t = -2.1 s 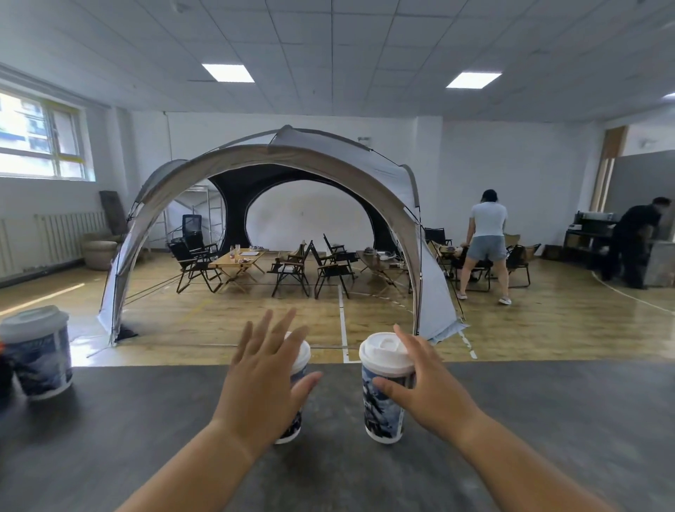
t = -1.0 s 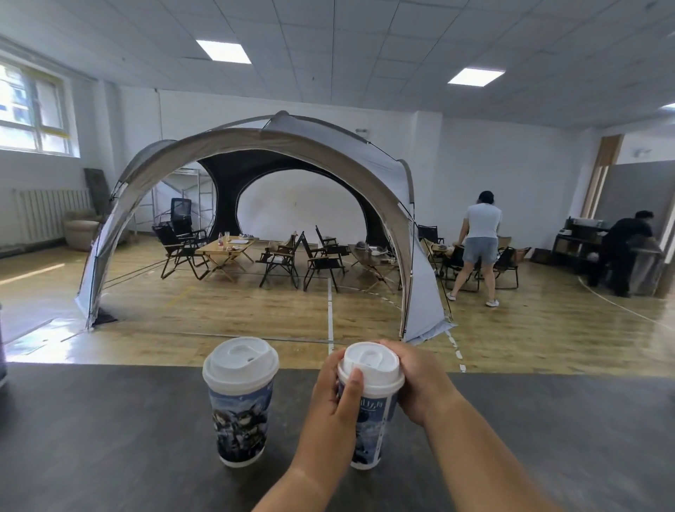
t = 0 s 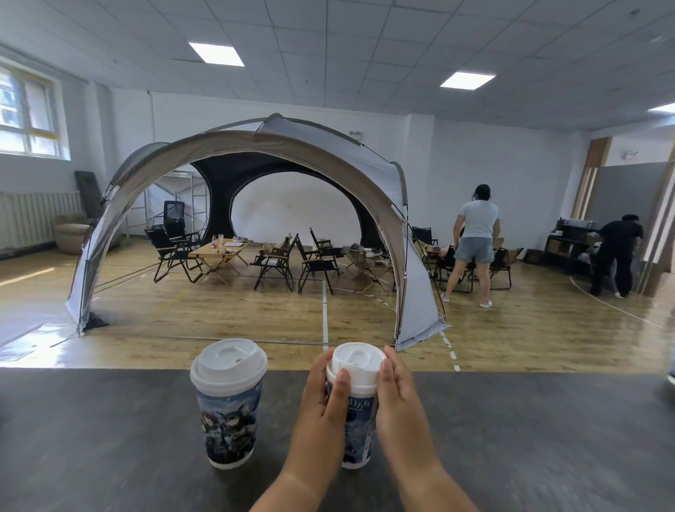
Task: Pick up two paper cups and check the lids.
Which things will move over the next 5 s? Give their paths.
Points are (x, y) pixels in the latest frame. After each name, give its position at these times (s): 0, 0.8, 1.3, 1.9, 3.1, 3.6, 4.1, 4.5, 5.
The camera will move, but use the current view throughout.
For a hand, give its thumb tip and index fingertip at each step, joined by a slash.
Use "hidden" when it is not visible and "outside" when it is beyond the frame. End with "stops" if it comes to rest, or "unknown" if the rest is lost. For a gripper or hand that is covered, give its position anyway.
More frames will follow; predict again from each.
blue printed paper cup with white lid: (356, 404) (367, 403) (361, 405) (360, 402) (373, 413) (379, 416) (377, 422) (379, 422) (415, 304)
left hand: (345, 369)/(345, 350) (338, 356)/(343, 342) (336, 356)/(355, 349) (330, 355)/(350, 348) (352, 354)/(365, 350) (356, 358)/(371, 358) (368, 362)/(383, 369) (359, 372)/(371, 367) (396, 328)/(419, 326)
right hand: (384, 357)/(381, 338) (367, 365)/(384, 359) (377, 360)/(382, 355) (381, 343)/(376, 334) (385, 362)/(372, 352) (382, 364)/(382, 359) (391, 366)/(376, 355) (391, 384)/(385, 367) (450, 236)/(422, 257)

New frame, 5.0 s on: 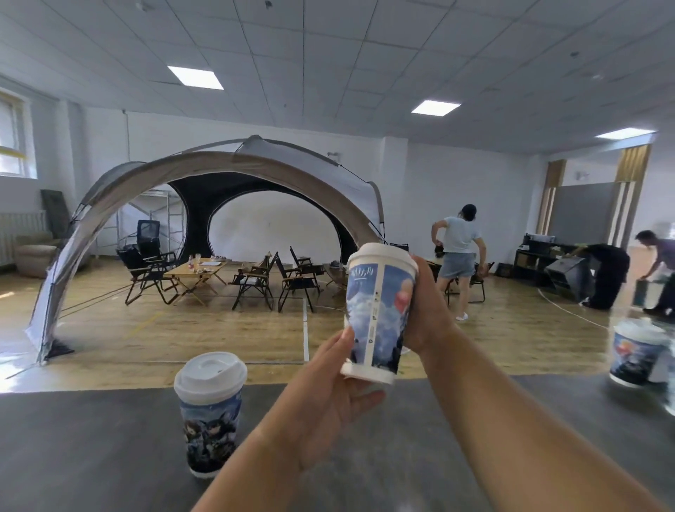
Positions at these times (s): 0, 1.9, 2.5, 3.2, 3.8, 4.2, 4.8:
blue printed paper cup with white lid: (377, 314) (383, 242) (300, 181) (240, 181) (541, 357) outside outside
left hand: (357, 333)/(379, 332) (438, 350)/(363, 284) (323, 296)/(336, 252) (227, 271)/(285, 241) (549, 423)/(526, 389) outside outside
right hand: (404, 254)/(381, 272) (432, 162)/(369, 178) (367, 153)/(309, 171) (325, 129)/(279, 174) (522, 405)/(529, 373) outside outside

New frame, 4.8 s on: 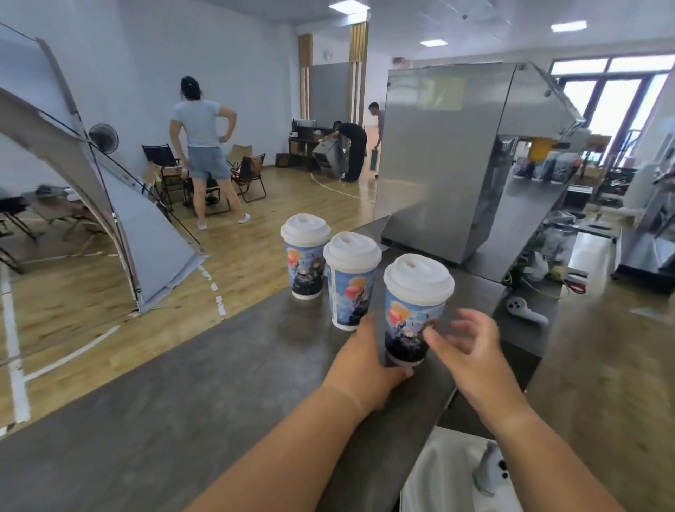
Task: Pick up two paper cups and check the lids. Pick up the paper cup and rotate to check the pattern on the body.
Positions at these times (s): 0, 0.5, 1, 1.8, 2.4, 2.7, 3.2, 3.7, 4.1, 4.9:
blue printed paper cup with white lid: (415, 309) (311, 451) hidden hidden hidden hidden hidden hidden hidden hidden
left hand: (410, 372)/(382, 317) outside unknown
right hand: (425, 333)/(450, 311) outside unknown

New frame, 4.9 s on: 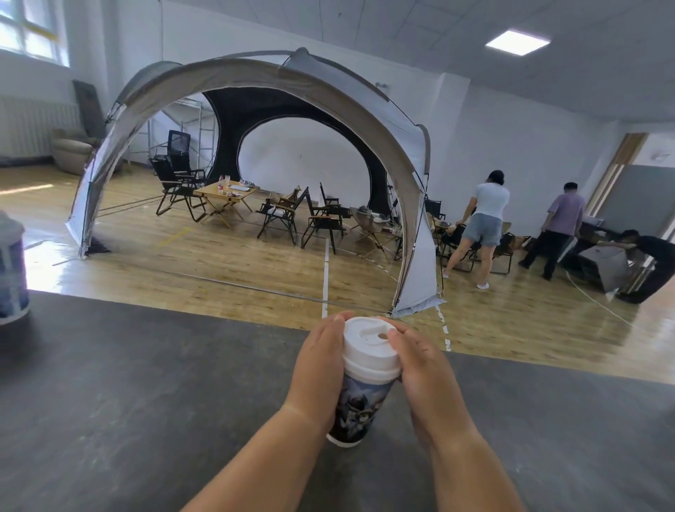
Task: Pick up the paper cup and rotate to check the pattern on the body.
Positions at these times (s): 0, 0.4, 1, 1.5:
blue printed paper cup with white lid: (361, 381) (366, 386) (363, 387) (417, 332)
left hand: (349, 318)/(365, 313) (344, 325)/(360, 320) (354, 325)/(374, 329) (367, 282)/(386, 288)
right hand: (388, 334)/(369, 324) (392, 342)/(382, 332) (391, 354)/(391, 326) (460, 282)/(437, 263)

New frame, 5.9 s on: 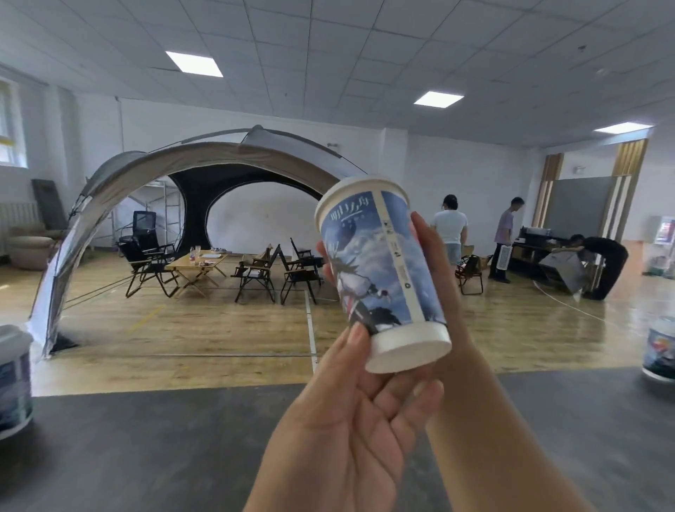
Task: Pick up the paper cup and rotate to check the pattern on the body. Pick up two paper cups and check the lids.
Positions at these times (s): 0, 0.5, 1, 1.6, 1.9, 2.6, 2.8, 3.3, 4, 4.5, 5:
blue printed paper cup with white lid: hidden (526, 296) outside outside outside hidden hidden hidden hidden (632, 347) (632, 347)
blue printed paper cup with white lid: hidden hidden hidden hidden hidden hidden outside outside (83, 387) (431, 379) (456, 388)
blue printed paper cup with white lid: hidden hidden hidden hidden hidden hidden outside outside outside (353, 397) (365, 390)

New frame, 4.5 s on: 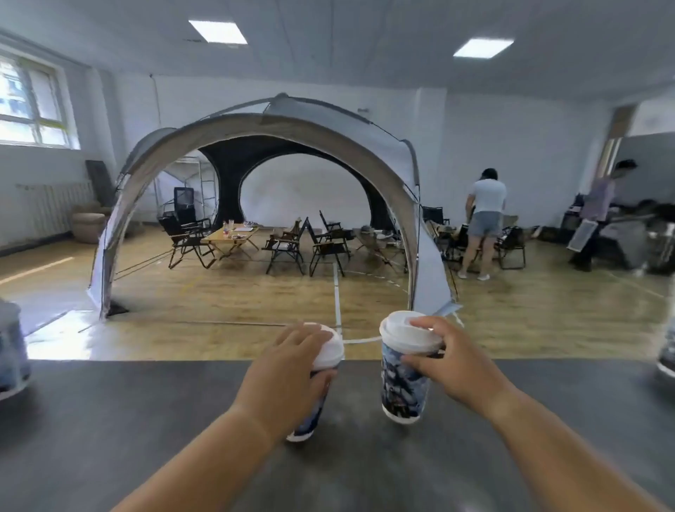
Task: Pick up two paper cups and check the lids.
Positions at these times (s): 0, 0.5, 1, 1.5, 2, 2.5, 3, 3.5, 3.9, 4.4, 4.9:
blue printed paper cup with white lid: (407, 366) (439, 376) (447, 373) (458, 368) (456, 372) (454, 375) (459, 373) (456, 369) (457, 370) (453, 373) (449, 377)
blue printed paper cup with white lid: (313, 382) (333, 374) (326, 370) stops
left hand: (334, 360)/(336, 319) (348, 369)/(340, 330) (464, 323)/(450, 297) (445, 346)/(443, 325) (444, 348)/(443, 326) (442, 341)/(443, 326) (443, 344)/(447, 326) (433, 331)/(438, 321) (430, 335)/(438, 323) (434, 330)/(438, 319) (427, 327)/(433, 319)
right hand: (403, 363)/(405, 325) (434, 373)/(446, 321) (427, 378)/(465, 325) (490, 314)/(478, 314) (465, 331)/(446, 334) (476, 321)/(447, 328) (468, 343)/(448, 327) (471, 348)/(457, 329) (467, 346)/(452, 325) (456, 329)/(463, 331) (458, 335)/(446, 331)

